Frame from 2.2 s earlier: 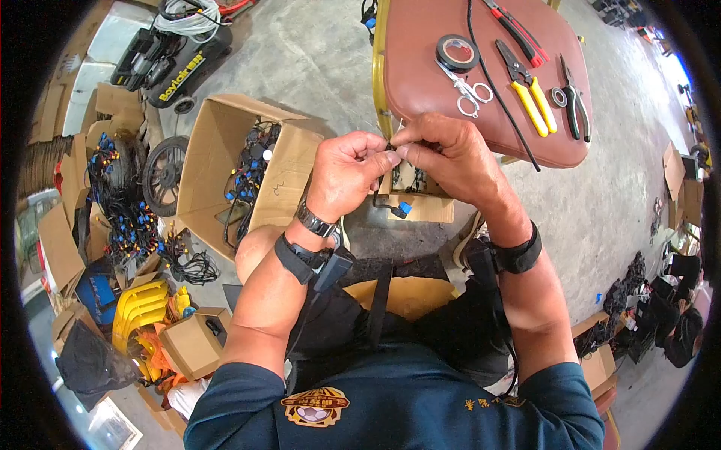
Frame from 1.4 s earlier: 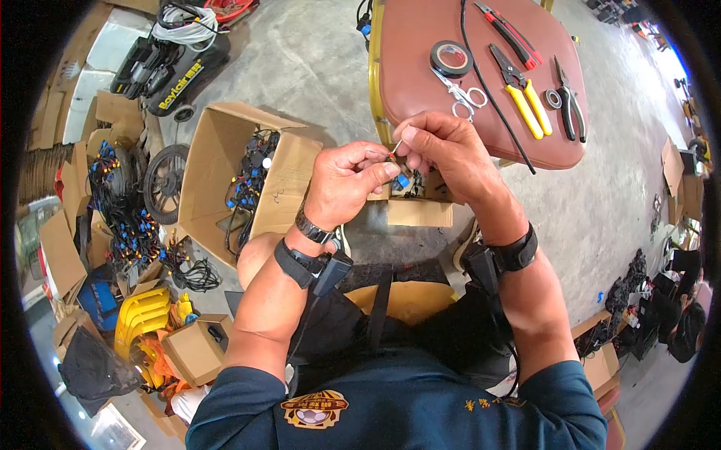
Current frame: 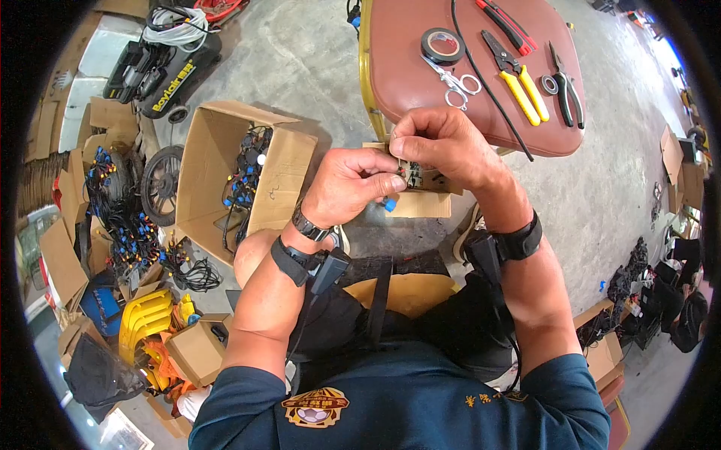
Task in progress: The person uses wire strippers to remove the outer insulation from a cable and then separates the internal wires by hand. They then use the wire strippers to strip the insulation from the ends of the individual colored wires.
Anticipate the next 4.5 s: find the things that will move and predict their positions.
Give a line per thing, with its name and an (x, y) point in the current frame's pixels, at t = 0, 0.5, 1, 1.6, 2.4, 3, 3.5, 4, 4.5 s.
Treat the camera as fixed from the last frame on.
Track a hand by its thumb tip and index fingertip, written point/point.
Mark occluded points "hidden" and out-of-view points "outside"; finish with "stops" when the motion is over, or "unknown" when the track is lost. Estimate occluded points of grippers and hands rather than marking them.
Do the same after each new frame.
black cable with blue connector: (390, 196) (375, 187) (318, 152) (346, 49) (373, 0) outside (398, 13) (403, 8) (396, 12)
black cable with yellow connector: (474, 70) (474, 70) (474, 70) (474, 70) (474, 70) (474, 70) (457, 45) (468, 38) (510, 36)
left hand: (400, 185)/(401, 176) (387, 165)/(381, 162) (248, 102)/(259, 103) (357, 108)/(359, 100) (407, 77)/(410, 70) (398, 57)/(397, 44) (400, 62)/(396, 49) (426, 76)/(405, 50) (414, 76)/(392, 55)
right hand: (395, 146)/(395, 150) (422, 95)/(400, 111) (372, 189)/(374, 183) (376, 144)/(366, 140) (403, 115)/(404, 89) (407, 117)/(412, 63) (499, 104)/(505, 89) (505, 94)/(502, 79) (512, 76)/(516, 52)

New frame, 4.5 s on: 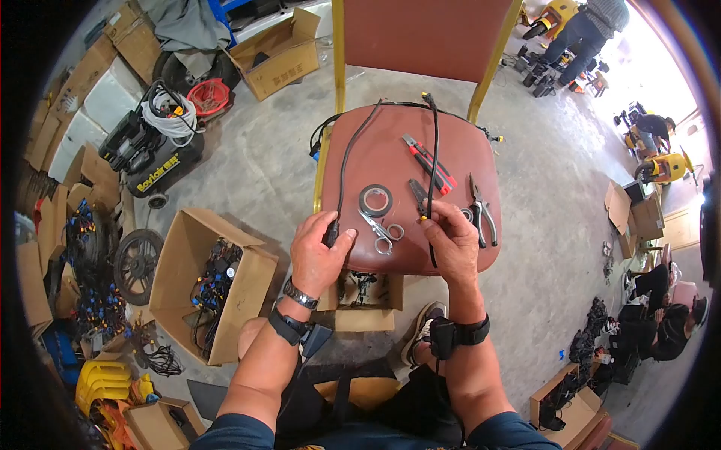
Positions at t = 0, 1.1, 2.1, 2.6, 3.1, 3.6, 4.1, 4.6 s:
black cable with yellow connector: (433, 180) (292, 278) (318, 293) (323, 299) (305, 302) (296, 294) (283, 285) (284, 304)
yellow-handled wire strippers: (424, 207) (424, 207) (424, 207) (424, 207) (432, 213) (442, 208) (359, 267) (332, 284)
left hand: (350, 233)/(335, 215) (287, 298)/(270, 284) (301, 310)/(304, 308) (326, 314)/(332, 301) (305, 299)/(320, 292) (292, 284)/(304, 286) (275, 276)/(289, 275) (283, 275)/(293, 278)
right hand: (424, 225)/(427, 206) (340, 311)/(328, 300) (362, 289)/(354, 284) (338, 307)/(335, 300) (429, 247)/(439, 227) (449, 228)/(449, 227) (350, 292)/(345, 274) (329, 303)/(327, 279)

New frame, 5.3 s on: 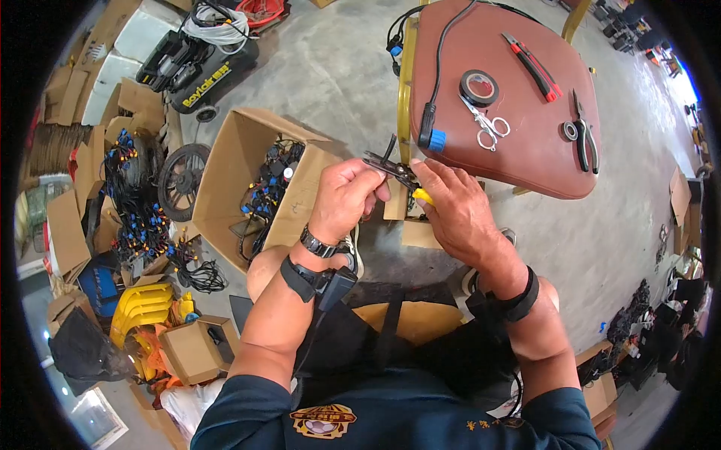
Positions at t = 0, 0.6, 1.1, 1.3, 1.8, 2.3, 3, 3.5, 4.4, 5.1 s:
black cable with yellow connector: (372, 189) (377, 192) (387, 184) (387, 184) (387, 160) (395, 169) (396, 176) (395, 186) (391, 178) (397, 167)
left hand: (376, 172)/(384, 184) (380, 175)/(387, 187) (384, 184)/(395, 185) (384, 185)/(395, 184) (381, 173)/(391, 173) (385, 183)/(392, 180) (382, 193)/(391, 181) (378, 197)/(388, 179) (376, 191)/(387, 187) (385, 185)/(389, 179)
right hand: (427, 202)/(421, 163) (432, 204)/(424, 162) (435, 205)/(433, 163) (436, 204)/(434, 166) (438, 200)/(435, 164) (435, 199)/(433, 161) (446, 188)/(439, 153) (446, 192)/(439, 153) (446, 200)/(440, 168) (437, 202)/(432, 164)

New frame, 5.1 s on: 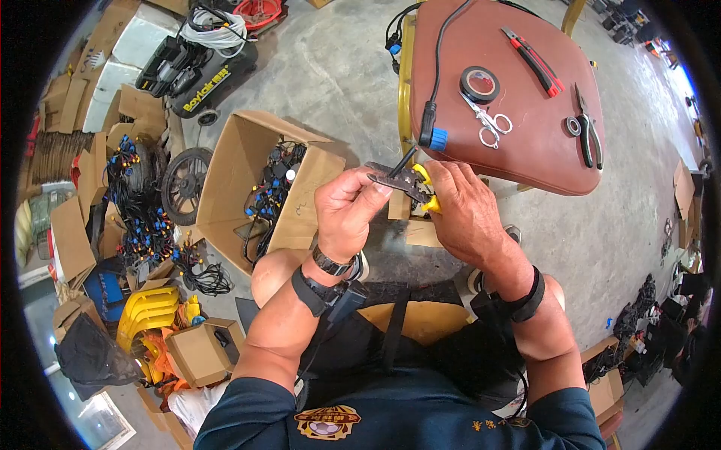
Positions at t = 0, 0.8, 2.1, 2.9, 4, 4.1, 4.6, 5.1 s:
black cable with yellow connector: (398, 169) (377, 222) (381, 231) (394, 157) (370, 221) (395, 157) (397, 183) (400, 196)
left hand: (386, 187)/(390, 180) (376, 190)/(384, 183) (378, 198)/(386, 191) (386, 174)/(389, 176) (384, 177)/(387, 180) (387, 173)/(388, 179) (386, 194)/(391, 185) (382, 208)/(396, 186)
right hand: (439, 202)/(434, 164) (445, 194)/(440, 164) (445, 188)/(435, 154) (436, 201)/(437, 182) (440, 201)/(442, 176) (438, 202)/(442, 179) (440, 202)/(434, 164) (445, 192)/(433, 156)

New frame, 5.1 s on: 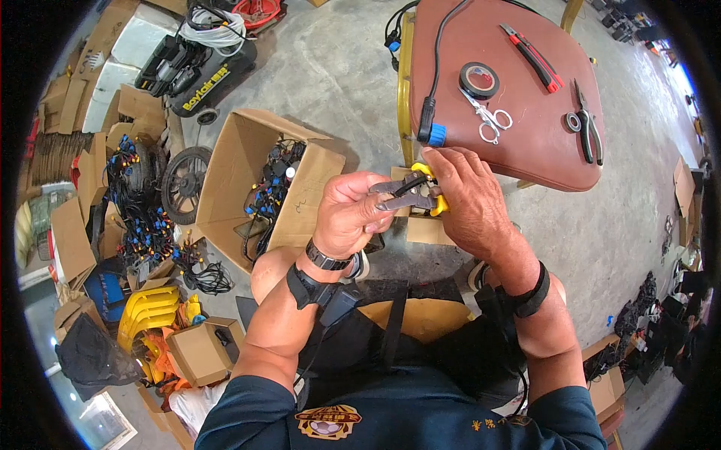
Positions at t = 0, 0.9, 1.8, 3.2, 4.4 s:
black cable with yellow connector: (400, 191) (400, 162) (404, 167) (402, 176) (403, 176)
left hand: (381, 204)/(396, 181) (388, 177)/(389, 175) (390, 178)/(392, 178) (388, 189)/(394, 181) (386, 189)/(393, 183)
right hand: (445, 188)/(432, 151) (419, 219)/(428, 171) (443, 199)/(438, 157) (445, 191)/(435, 162) (443, 190)/(433, 160)

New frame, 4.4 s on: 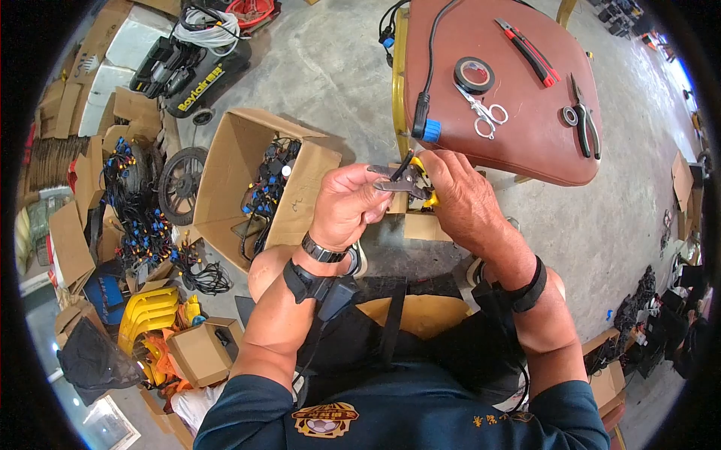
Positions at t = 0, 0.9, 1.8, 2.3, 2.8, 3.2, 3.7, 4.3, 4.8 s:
black cable with yellow connector: (398, 173) (398, 173) (397, 157) (376, 223) (395, 150) (378, 219) (368, 219) stops
left hand: (381, 186)/(388, 180) (387, 186)/(392, 180) (386, 174)/(387, 172) (381, 183)/(388, 180) (384, 169)/(386, 169) (383, 185)/(387, 178) (384, 170)/(386, 171) (385, 183)/(388, 179) (378, 175)/(384, 175)
right hand: (439, 186)/(428, 156) (440, 190)/(429, 159) (427, 202)/(429, 175) (441, 190)/(431, 162) (434, 195)/(435, 176) (439, 190)/(428, 162) (430, 196)/(433, 172) (441, 190)/(432, 164) (432, 195)/(433, 173)

